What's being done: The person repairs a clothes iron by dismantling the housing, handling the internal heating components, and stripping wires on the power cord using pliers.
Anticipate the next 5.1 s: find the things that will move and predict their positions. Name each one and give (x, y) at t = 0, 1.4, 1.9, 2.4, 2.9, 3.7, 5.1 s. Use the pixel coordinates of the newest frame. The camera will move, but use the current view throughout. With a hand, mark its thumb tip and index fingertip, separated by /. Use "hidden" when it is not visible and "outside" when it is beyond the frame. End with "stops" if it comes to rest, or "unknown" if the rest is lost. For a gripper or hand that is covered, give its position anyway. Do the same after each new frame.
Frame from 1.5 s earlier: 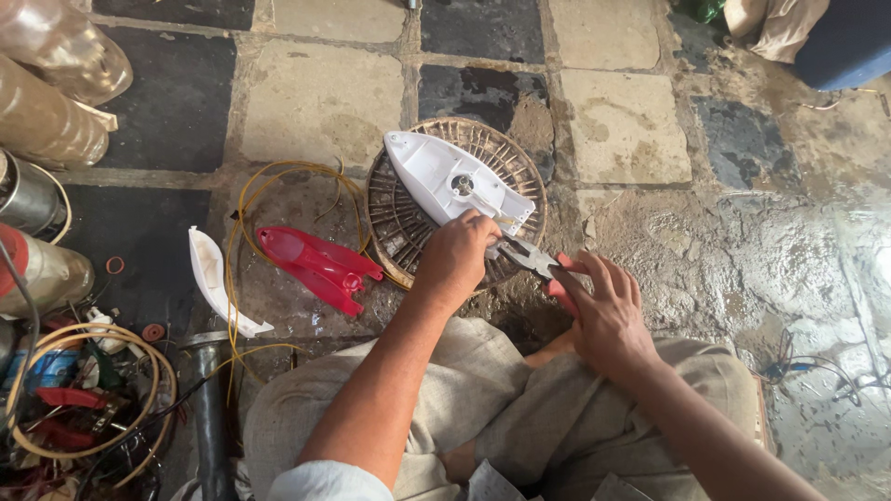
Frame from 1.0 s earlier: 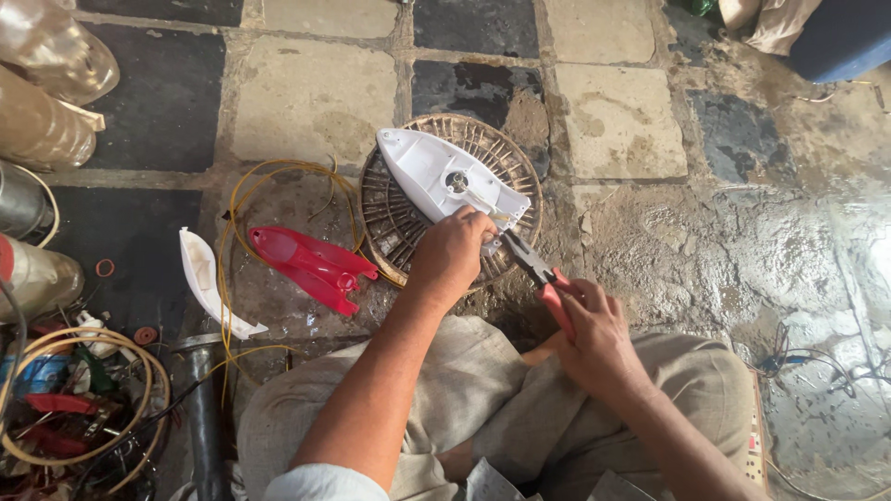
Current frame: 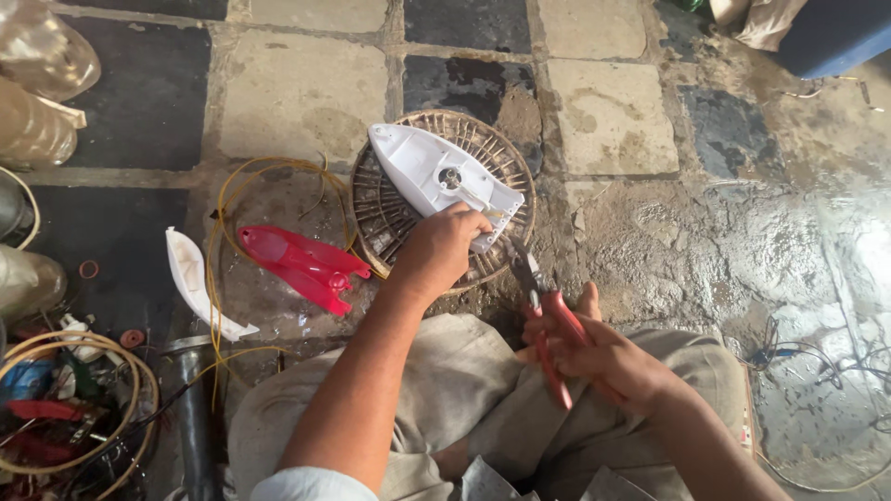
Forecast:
red-handled pliers: (540, 303) (540, 297) (548, 290) (549, 282) (546, 295) (548, 289) (548, 261)
right hand: (567, 363)/(537, 328) (557, 349)/(543, 330) (561, 347)/(545, 328) (566, 338)/(563, 332) (560, 355)/(542, 319) (548, 336)/(539, 303) (578, 301)/(563, 302)

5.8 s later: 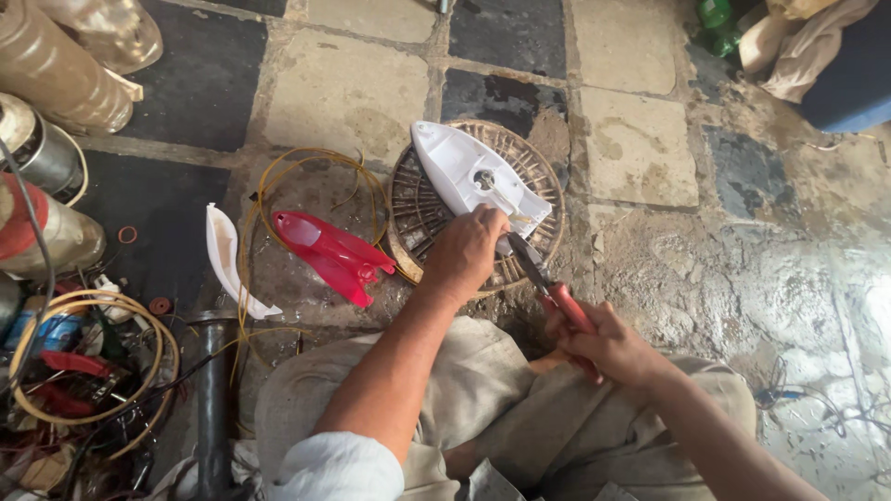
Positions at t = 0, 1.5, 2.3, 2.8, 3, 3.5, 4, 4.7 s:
red-handled pliers: (554, 289) (633, 306) (610, 189) (582, 203) (586, 202) (583, 214) stops
left hand: (496, 227)/(498, 224) (504, 248)/(511, 211) (512, 229)/(509, 221) (517, 230)/(508, 226) (514, 230)/(506, 226) (513, 229)/(505, 226) (510, 228)/(505, 228) (497, 230)/(496, 229)
right hand: (560, 342)/(551, 333) (612, 355)/(599, 328) (564, 217)/(568, 205) (542, 239)/(551, 215) (542, 225)/(549, 212) (536, 239)/(551, 217) (525, 236)/(542, 221) (518, 237)/(537, 223)

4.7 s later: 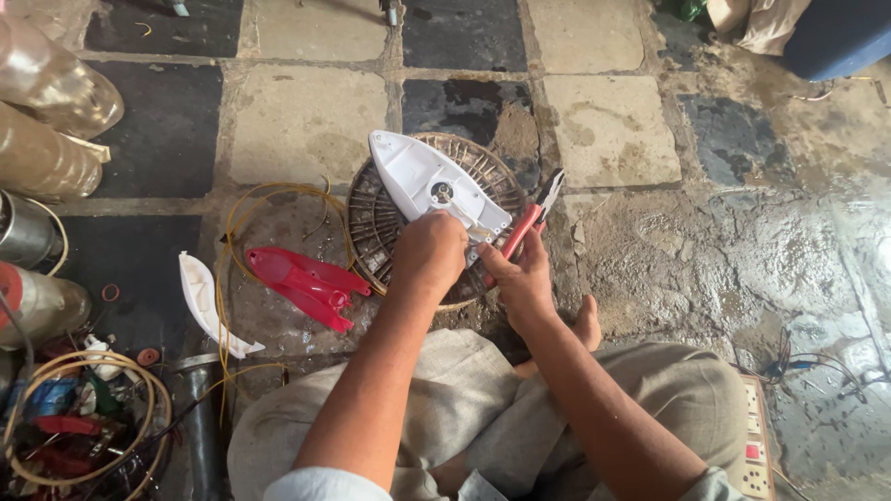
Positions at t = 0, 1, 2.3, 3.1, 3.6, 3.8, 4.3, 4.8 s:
red-handled pliers: (530, 218) (575, 300) (265, 223) (295, 204) stops
left hand: (461, 243)/(461, 243) (483, 290)/(482, 279) (287, 227)/(277, 228) (289, 199)/(286, 202) (385, 229)/(365, 201) (485, 284)/(414, 218) (446, 268)/(413, 223) (305, 247)/(270, 221)
right hand: (482, 248)/(503, 230) (552, 371)/(559, 317) (605, 314)/(602, 296) stops

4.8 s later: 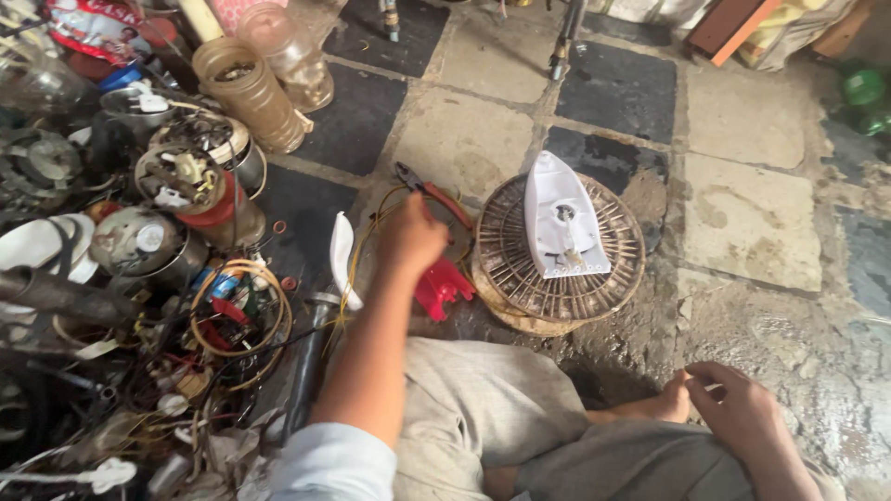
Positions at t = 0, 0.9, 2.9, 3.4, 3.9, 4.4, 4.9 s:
white plastic iron housing: (562, 216) (562, 216) (562, 216) (562, 216) (562, 216) (572, 206) (594, 234)
round metal dish of screws: (136, 242) (136, 242) (155, 222) (129, 210) (357, 205) (510, 206) (473, 215)
left hand: (437, 225)/(417, 198) (409, 228)/(395, 219) (169, 221)/(175, 228) (157, 228)/(150, 229) (361, 240)/(358, 235) (500, 245)/(504, 240) (454, 246)/(455, 239)

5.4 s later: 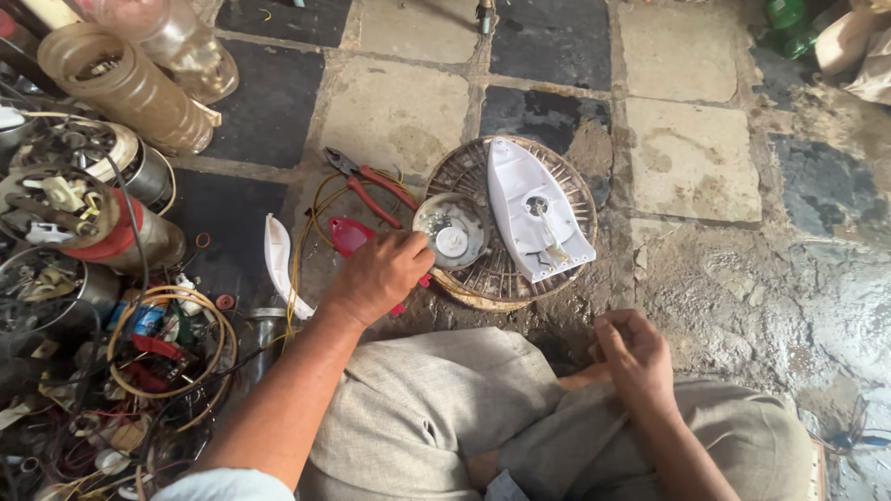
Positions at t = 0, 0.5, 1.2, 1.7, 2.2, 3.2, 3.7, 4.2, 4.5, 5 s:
left hand: (417, 264)/(421, 261) (411, 256)/(432, 235) (394, 243)/(407, 217) (391, 235)/(399, 212) (422, 219)/(428, 219) (350, 164)/(344, 168) (364, 165)/(366, 154) (378, 174)/(385, 157) (405, 187)/(410, 168) (532, 259)/(535, 247)
right hand: (602, 321)/(598, 320) (477, 217)/(465, 205) (454, 211)/(459, 209) (624, 287)/(624, 276) (648, 293)/(643, 285) (441, 212)/(442, 209) (425, 216)/(436, 220) (467, 201)/(463, 204) (623, 231)/(625, 233) (626, 294)/(624, 289)

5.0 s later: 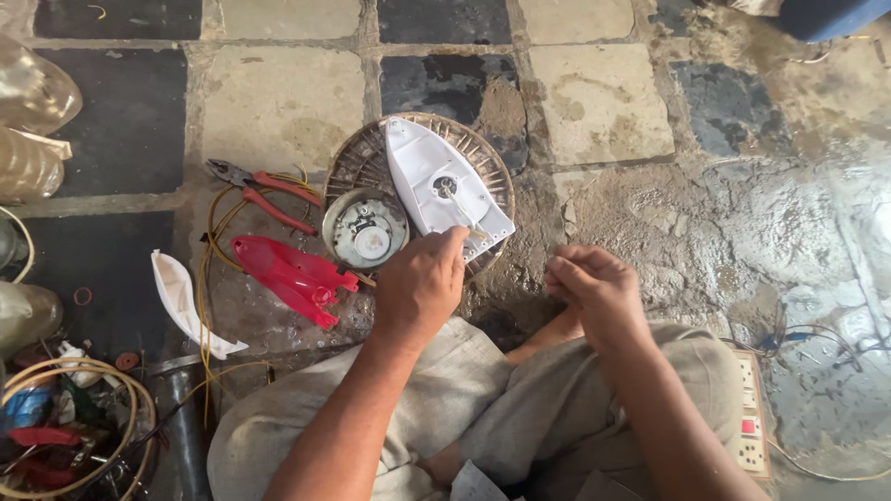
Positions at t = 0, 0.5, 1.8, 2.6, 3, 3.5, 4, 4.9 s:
right hand: (562, 260)/(558, 254) (514, 253)/(509, 248) (493, 248)/(490, 250) (487, 247)/(486, 244) (485, 249)/(486, 242) (483, 251)/(485, 242) (486, 252)/(486, 238) (483, 251)/(486, 246)

